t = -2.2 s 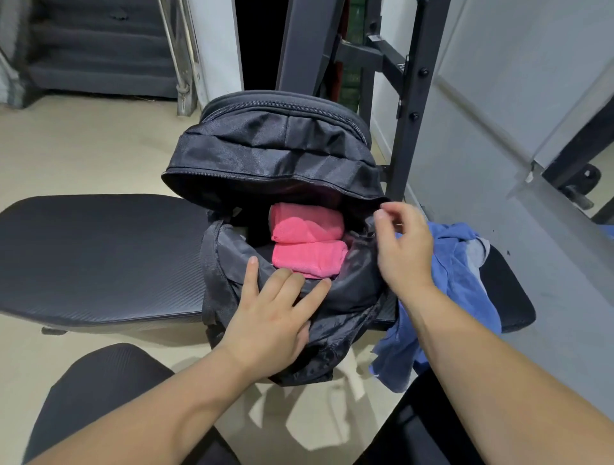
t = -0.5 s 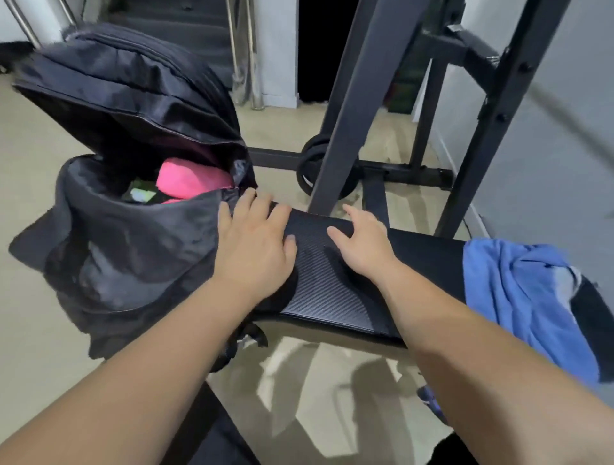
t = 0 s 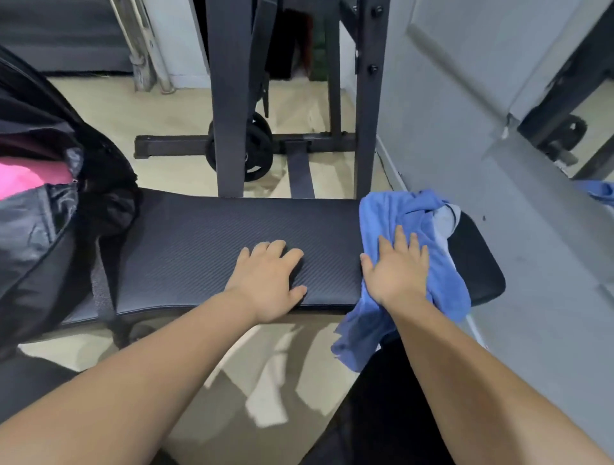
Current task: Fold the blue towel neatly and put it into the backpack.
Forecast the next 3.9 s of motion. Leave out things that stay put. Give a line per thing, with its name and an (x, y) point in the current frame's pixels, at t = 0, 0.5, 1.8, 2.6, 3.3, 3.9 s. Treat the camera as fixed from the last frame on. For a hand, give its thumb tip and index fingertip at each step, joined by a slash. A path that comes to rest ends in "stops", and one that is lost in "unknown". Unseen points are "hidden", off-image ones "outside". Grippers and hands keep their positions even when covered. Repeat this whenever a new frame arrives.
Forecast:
blue towel with lettering: (389, 273) (365, 273) (300, 290) (289, 301) (233, 301) (270, 286)
left hand: (307, 285)/(300, 254) (330, 300)/(331, 258) (268, 293)/(250, 278) (286, 258)/(287, 264) (146, 199)/(150, 213) (174, 227)/(171, 241)
right hand: (363, 252)/(381, 237) (348, 265)/(339, 248) (353, 268)/(355, 255) (356, 256)/(381, 239) (302, 337)/(327, 330) (343, 230)/(351, 243)

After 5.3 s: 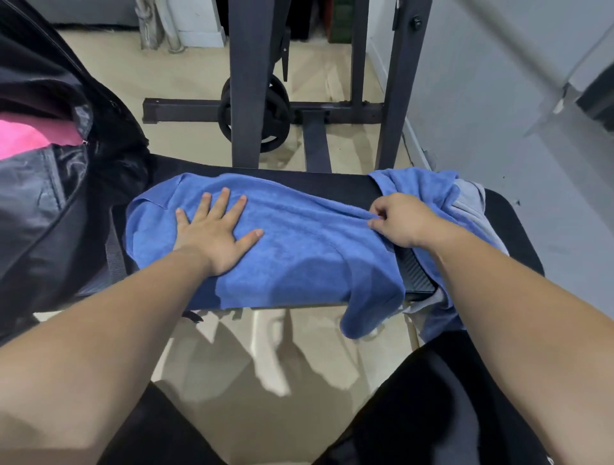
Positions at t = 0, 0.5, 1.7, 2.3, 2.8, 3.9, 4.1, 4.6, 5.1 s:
blue towel with lettering: (278, 244) (265, 244) (288, 239) (285, 237) (284, 243) (302, 242) (306, 243) (314, 245) (335, 241)
left hand: (260, 228)/(243, 196) (326, 212)/(325, 177) (318, 171)/(318, 179) (357, 239)/(339, 204) (363, 260)/(349, 220) (213, 251)/(207, 236) (170, 243)/(166, 243) (178, 251)/(169, 256) (225, 247)/(214, 244)
right hand: (369, 222)/(376, 226) (340, 195)/(350, 208) (400, 180)/(400, 174) (405, 199)/(413, 176) (445, 242)/(428, 243) (256, 231)/(269, 207) (246, 248)/(252, 213) (242, 238)/(242, 212) (240, 237)/(240, 224)

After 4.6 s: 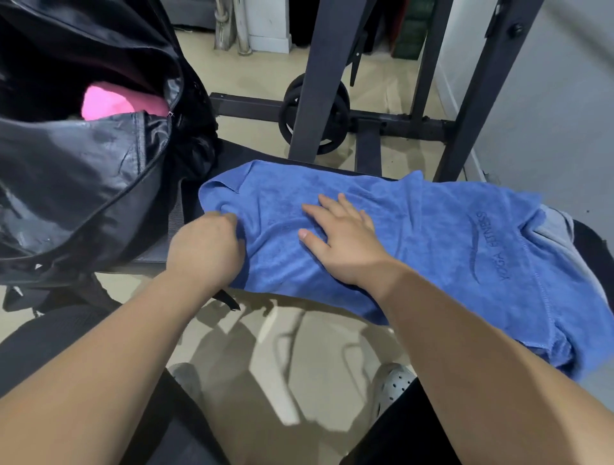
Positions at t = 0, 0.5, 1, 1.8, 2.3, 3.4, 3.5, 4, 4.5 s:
blue towel with lettering: (376, 249) (400, 249) (392, 247) (336, 228) (359, 236) (364, 241) (367, 241) (388, 245) (390, 244)
left hand: (236, 233)/(227, 237) (283, 236)/(274, 231) (280, 261)/(274, 263) (223, 241)/(211, 210) (227, 222)/(216, 235) (344, 278)/(333, 277) (354, 284)/(341, 287) (390, 296)/(376, 297) (369, 233)/(339, 192)
right hand: (302, 229)/(303, 203) (300, 229)/(299, 216) (288, 221)/(299, 201) (280, 146)/(290, 109) (304, 170)/(294, 170) (384, 129)/(362, 148) (389, 147)/(371, 165) (390, 166)/(393, 187) (363, 218)/(384, 187)

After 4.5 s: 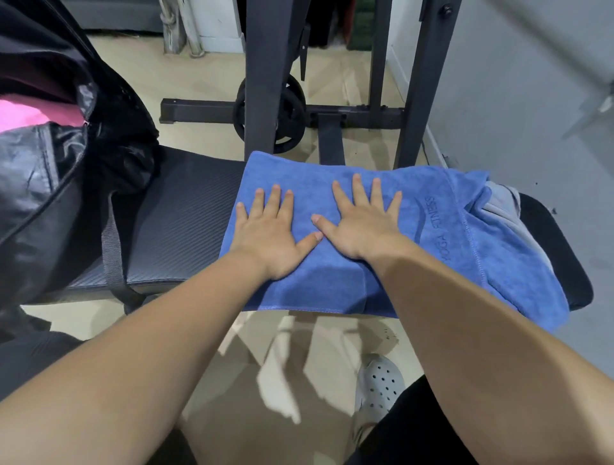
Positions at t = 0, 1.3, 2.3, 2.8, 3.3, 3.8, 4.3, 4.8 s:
blue towel with lettering: (345, 238) (270, 233) (278, 228) (300, 235) (309, 237) (307, 237) (298, 254) (303, 261)
left hand: (320, 229)/(288, 189) (298, 306)/(270, 283) (312, 261)/(299, 265) (372, 296)/(363, 298) (401, 301)/(390, 299) (327, 255)/(296, 208) (306, 299)/(285, 265) (281, 247)/(264, 214)
right hand: (315, 214)/(335, 180) (269, 212)/(286, 182) (300, 180)/(316, 159) (350, 212)/(365, 188) (375, 200)/(389, 188) (326, 225)/(340, 191) (338, 218)/(338, 188) (363, 215)/(349, 201)

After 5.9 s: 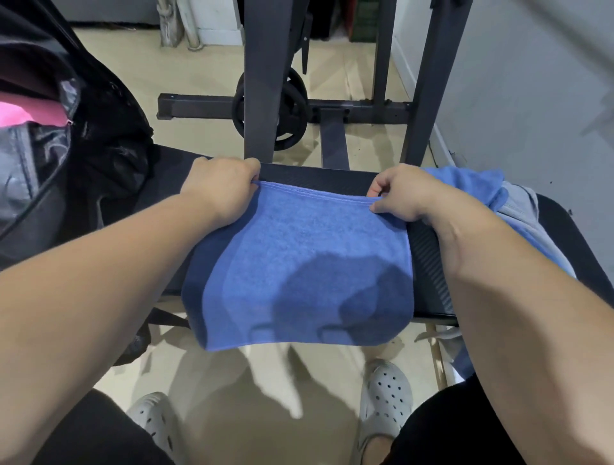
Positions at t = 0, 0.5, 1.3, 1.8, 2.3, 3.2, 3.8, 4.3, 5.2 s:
blue towel with lettering: (302, 267) (309, 228) (308, 275) (304, 272) (302, 237) (304, 234) (279, 228) (348, 231) (338, 233)
left hand: (250, 176)/(246, 181) (246, 114)/(241, 117) (206, 294)/(207, 296) (260, 276)/(249, 240) (275, 242)/(255, 195) (228, 216)/(216, 220) (213, 183)/(165, 128) (380, 202)/(352, 143) (358, 250)/(326, 202)
right hand: (372, 206)/(373, 206) (394, 129)/(389, 130) (409, 297)/(409, 298) (333, 267)/(348, 228) (317, 238)/(347, 197) (269, 229)/(306, 184) (306, 212)/(328, 181) (394, 183)/(376, 205) (351, 203)/(338, 190)

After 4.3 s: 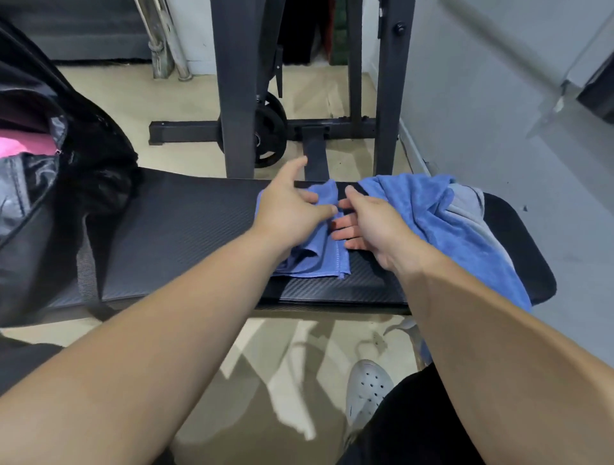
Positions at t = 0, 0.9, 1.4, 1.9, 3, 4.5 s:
blue towel with lettering: (307, 233) (300, 236) (290, 252) (280, 273) (271, 230) (283, 242)
left hand: (332, 205)/(305, 156) (318, 250)/(290, 209) (271, 258)/(258, 228) (263, 281)/(247, 221) (233, 226)/(236, 210) (274, 221)/(257, 189)
right hand: (346, 189)/(334, 209) (308, 208)/(299, 198) (288, 252)/(308, 231) (288, 263)/(292, 205) (296, 237)/(295, 210) (287, 221)/(295, 195)

